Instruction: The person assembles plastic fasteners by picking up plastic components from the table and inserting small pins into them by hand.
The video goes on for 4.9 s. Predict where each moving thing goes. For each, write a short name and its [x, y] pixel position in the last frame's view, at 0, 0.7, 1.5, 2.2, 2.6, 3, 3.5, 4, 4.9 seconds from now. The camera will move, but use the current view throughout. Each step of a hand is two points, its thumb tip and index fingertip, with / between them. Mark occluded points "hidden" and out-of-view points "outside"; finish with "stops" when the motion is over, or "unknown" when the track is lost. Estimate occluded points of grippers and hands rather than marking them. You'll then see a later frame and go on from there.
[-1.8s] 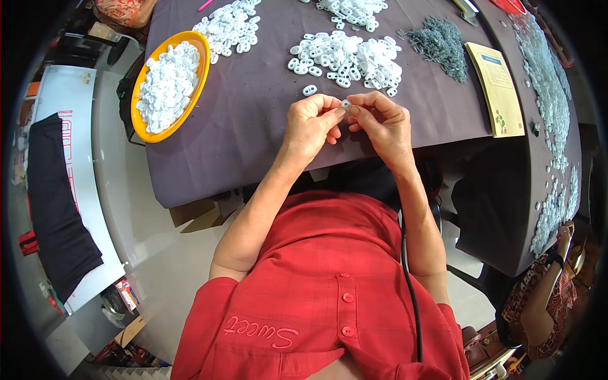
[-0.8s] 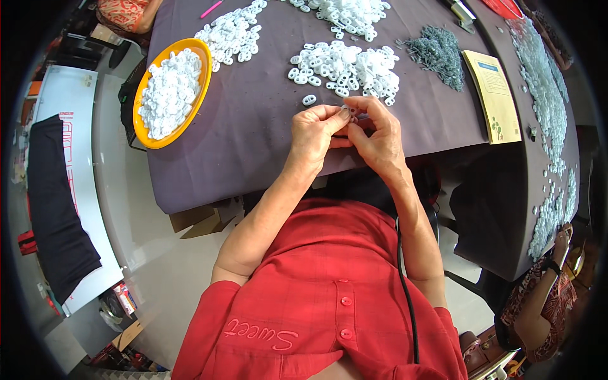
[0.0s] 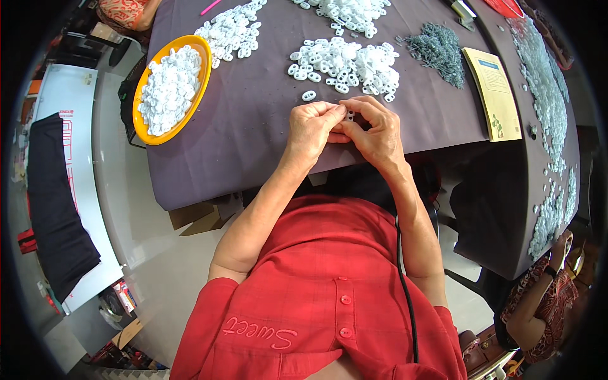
white oval two-hole plastic fastener: [350, 114] [347, 120] [313, 110] hidden hidden hidden hidden hidden hidden
left hand: [341, 105]/[347, 110] [340, 111]/[347, 116] [304, 107]/[313, 110] [158, 91]/[163, 92] [176, 95]/[177, 96] [183, 95]/[182, 94] [229, 94]/[229, 89] [315, 111]/[314, 107] [334, 90]/[333, 85]
right hand: [345, 121]/[344, 104] [345, 122]/[343, 109] [393, 199]/[390, 191] outside/[500, 368] unknown

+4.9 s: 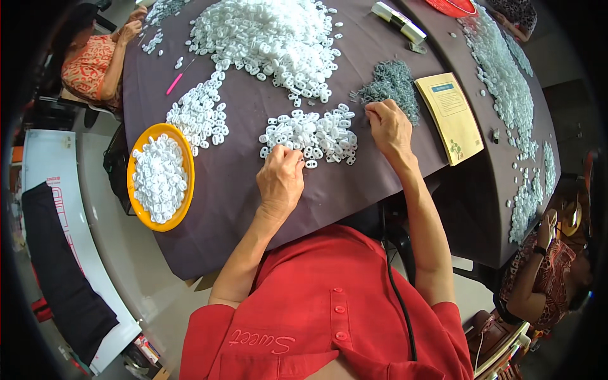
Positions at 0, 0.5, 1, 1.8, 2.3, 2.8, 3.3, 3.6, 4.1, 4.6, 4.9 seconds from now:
small grey metal pin: hidden hidden [364, 122] [359, 145] hidden hidden hidden hidden hidden hidden hidden
left hand: [302, 161]/[300, 158] [304, 170]/[303, 163] [303, 163]/[305, 154] [359, 147]/[357, 149] [344, 144]/[345, 148] [335, 151]/[339, 151] [333, 157]/[335, 151] [333, 157]/[335, 152] [332, 161]/[333, 157] [330, 159]/[331, 158] [331, 164]/[333, 161]
right hand: [371, 113]/[372, 109] [370, 117]/[369, 113] [371, 125]/[368, 120] [362, 147]/[359, 148] [379, 124]/[376, 119] [345, 153]/[341, 150] [351, 154]/[348, 150] [345, 159]/[341, 155] [342, 162]/[338, 157] stops

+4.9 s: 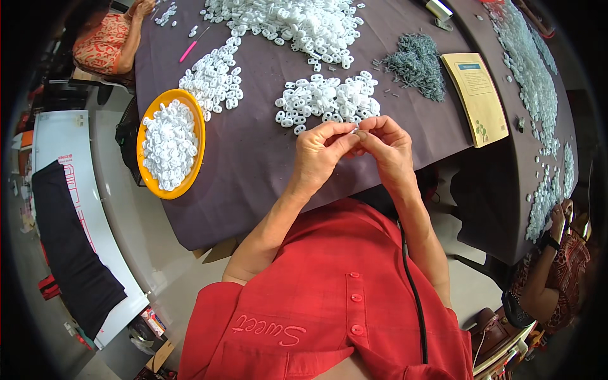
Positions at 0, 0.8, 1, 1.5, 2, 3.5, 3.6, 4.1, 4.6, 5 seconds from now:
white oval two-hole plastic fastener: [299, 129] [299, 129] [299, 129] [299, 129] [296, 130] [318, 131] [317, 130] [322, 127] [334, 131] [339, 125]
small white plastic insert: [356, 131] [348, 132] [349, 132] [339, 159] [290, 145] hidden hidden hidden hidden hidden
left hand: [352, 131]/[354, 128] [345, 132]/[350, 133] [347, 133]/[351, 136] [336, 156]/[341, 159] [285, 142]/[289, 141] [316, 135]/[320, 137] [314, 134]/[320, 134] [321, 129]/[329, 127] [335, 129]/[342, 132] [337, 123]/[343, 124]
right hand: [362, 131]/[362, 127] [357, 134]/[353, 124] [358, 135]/[354, 124] [349, 156]/[344, 141] [309, 132]/[305, 125] [324, 130]/[321, 125] [325, 129]/[322, 124] [331, 129]/[329, 122] [346, 132]/[337, 123] [344, 137]/[337, 116]

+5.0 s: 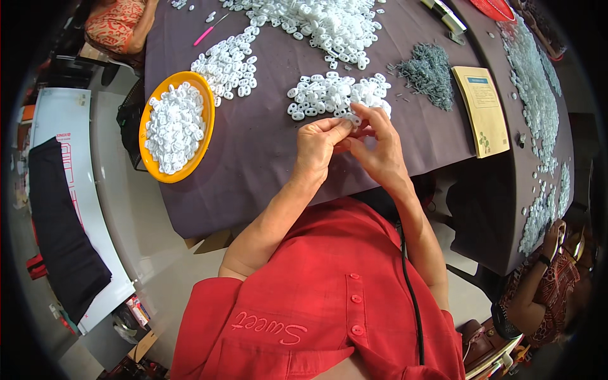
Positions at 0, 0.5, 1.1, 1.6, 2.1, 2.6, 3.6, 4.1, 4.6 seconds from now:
white oval two-hole plastic fastener: [352, 121] [357, 130] [354, 136] [353, 140] [351, 141] [353, 140] [351, 141] [352, 139] [350, 136]
left hand: [349, 120]/[355, 122] [351, 126]/[358, 128] [347, 127]/[354, 133] [346, 132]/[352, 136] [345, 135]/[352, 140] [346, 132]/[353, 138] [345, 133]/[353, 139] [345, 134]/[352, 140] [343, 130]/[351, 133]
right hand: [355, 134]/[351, 113] [359, 140]/[351, 121] [350, 143]/[351, 126] [352, 145]/[350, 130] [352, 145]/[350, 132] [353, 142]/[350, 131] [351, 144]/[350, 132] [353, 143]/[350, 134] [354, 143]/[351, 126]

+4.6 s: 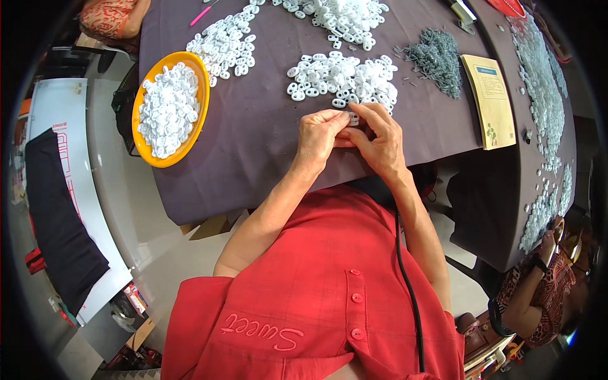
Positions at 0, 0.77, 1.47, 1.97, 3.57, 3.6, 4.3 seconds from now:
right hand: [356, 126]/[354, 109] [357, 122]/[366, 105] [359, 124]/[367, 110] [360, 123]/[368, 114] [354, 129]/[354, 115] stops

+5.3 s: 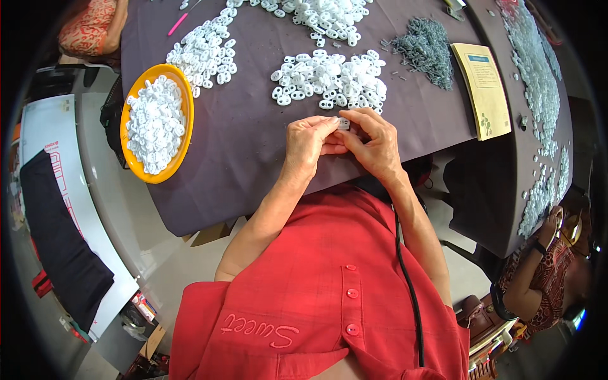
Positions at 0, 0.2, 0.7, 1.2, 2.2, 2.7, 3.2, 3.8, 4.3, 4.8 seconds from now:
white oval two-hole plastic fastener: [343, 123] [347, 125] [180, 113] hidden hidden hidden hidden hidden hidden hidden
small white plastic insert: hidden hidden hidden hidden hidden hidden [341, 115] [348, 135] [338, 127] [308, 119]
left hand: [334, 117]/[342, 123] [339, 119]/[347, 124] [174, 113]/[181, 114] [172, 113]/[170, 112] [335, 112]/[334, 103] [337, 112]/[333, 110] [338, 118]/[338, 106] [346, 136]/[348, 126] [335, 124]/[338, 128] [304, 118]/[308, 120]
right hand: [344, 132]/[345, 115] [345, 131]/[347, 120] [409, 85]/[409, 77] [410, 85]/[411, 83] [406, 101]/[407, 97] [403, 100]/[406, 97] [372, 115]/[373, 112] [355, 124]/[352, 122] [351, 123]/[346, 121] [337, 150]/[336, 141]

